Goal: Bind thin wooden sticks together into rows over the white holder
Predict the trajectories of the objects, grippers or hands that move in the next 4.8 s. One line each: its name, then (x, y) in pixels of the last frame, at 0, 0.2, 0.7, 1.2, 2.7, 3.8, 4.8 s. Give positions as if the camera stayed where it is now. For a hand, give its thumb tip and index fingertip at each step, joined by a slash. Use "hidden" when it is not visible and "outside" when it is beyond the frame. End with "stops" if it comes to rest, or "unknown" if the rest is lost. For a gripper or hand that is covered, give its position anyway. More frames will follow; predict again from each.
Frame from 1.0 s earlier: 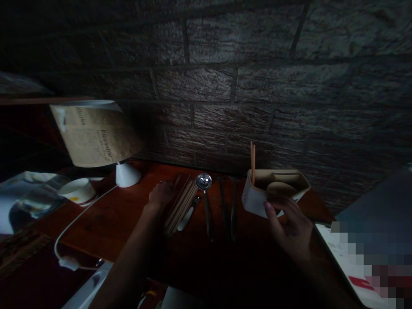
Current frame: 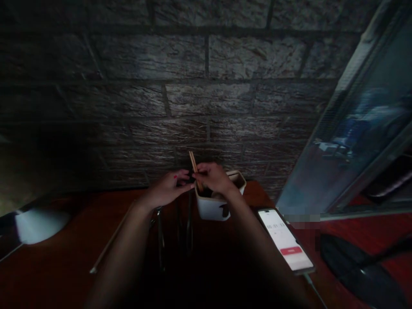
pair of wooden chopsticks: (196, 172) (206, 170) (209, 178) stops
left hand: (197, 184)/(197, 178) (207, 183)/(208, 179) (211, 193)/(213, 187) (213, 194)/(214, 194) (210, 204)/(212, 203) (209, 204)/(208, 206) (210, 203)/(211, 204)
right hand: (193, 176)/(193, 175) (200, 173)/(201, 176) (206, 186)/(204, 189) (207, 186)/(205, 189) (209, 188)/(207, 190) (208, 189)/(206, 191) (210, 185)/(208, 190)

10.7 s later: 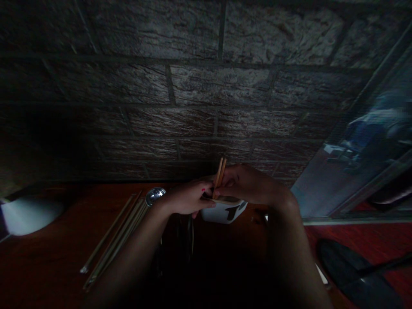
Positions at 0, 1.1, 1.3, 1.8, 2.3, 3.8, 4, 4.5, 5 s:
right hand: (213, 194)/(213, 195) (213, 191)/(216, 196) (213, 192)/(216, 196) (213, 195)/(212, 196) (213, 195)/(214, 197) (221, 219)/(223, 213) (205, 232)/(207, 222) (199, 240)/(200, 226) (171, 260)/(172, 254)

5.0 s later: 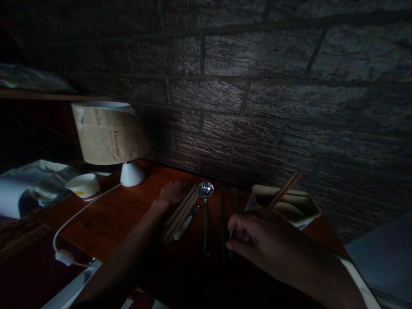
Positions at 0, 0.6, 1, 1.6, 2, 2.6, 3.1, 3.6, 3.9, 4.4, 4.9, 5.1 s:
single wooden chopstick: hidden (188, 193) (195, 191) (215, 213) (222, 209) (222, 209) (222, 208) (221, 208) (221, 209) (227, 203) (239, 196) (239, 194)
single wooden chopstick: hidden hidden hidden hidden hidden (177, 205) (173, 204) (174, 204) (178, 199) (219, 196) (236, 192) (237, 186)
right hand: (234, 242)/(234, 238) (208, 244)/(212, 244) (198, 216)/(204, 223) (214, 229)/(214, 237) (219, 230)/(217, 236) (218, 230)/(217, 237) (218, 230)/(217, 237) (219, 231)/(217, 236) (218, 230)/(217, 234) (223, 222)/(219, 216) (236, 214)/(229, 211) (234, 215)/(228, 213)

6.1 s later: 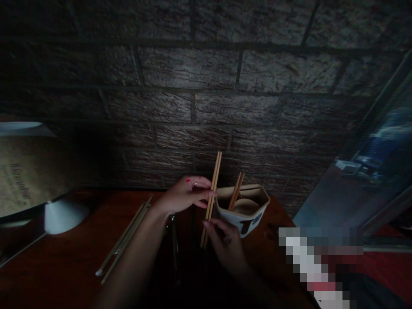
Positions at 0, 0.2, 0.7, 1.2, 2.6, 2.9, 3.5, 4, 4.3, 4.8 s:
single wooden chopstick: (213, 200) (212, 201) (216, 198) (198, 152) (227, 177) (229, 179) (233, 185) (231, 188) stops
single wooden chopstick: (210, 199) (210, 200) (213, 197) (196, 153) (225, 177) (225, 179) (229, 184) (229, 185) (230, 188) (229, 190)
left hand: (217, 194)/(216, 192) (217, 194)/(216, 191) (217, 209)/(219, 206) (210, 174)/(208, 170) (227, 198)/(225, 201) (229, 201)/(228, 202) (227, 203)/(228, 208) (232, 197)/(234, 200) (234, 198)/(236, 199) (234, 199)/(236, 202)
right hand: (206, 223)/(202, 227) (206, 225)/(201, 230) (209, 222)/(204, 224) (187, 254)/(188, 253) (235, 174)/(236, 158) (231, 177)/(230, 163) (232, 179)/(229, 174) (232, 182)/(230, 176) (232, 184)/(230, 180) (233, 186)/(230, 180)

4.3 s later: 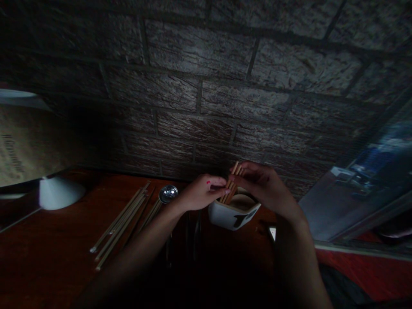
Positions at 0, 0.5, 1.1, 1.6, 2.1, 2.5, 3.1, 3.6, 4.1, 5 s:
left hand: (231, 192)/(233, 194) (231, 193)/(233, 197) (231, 195)/(232, 199) (231, 194)/(234, 194) (231, 199)/(228, 202) (231, 199)/(230, 202) (231, 201)/(231, 203) (230, 202)/(231, 203) (231, 203)/(231, 205) (229, 205)/(226, 208)
right hand: (232, 179)/(230, 174) (233, 181)/(230, 175) (234, 183)/(233, 188) (233, 185)/(229, 186) (232, 185)/(227, 186) (233, 187)/(230, 191) (232, 190)/(227, 191) (233, 193)/(230, 196) stops

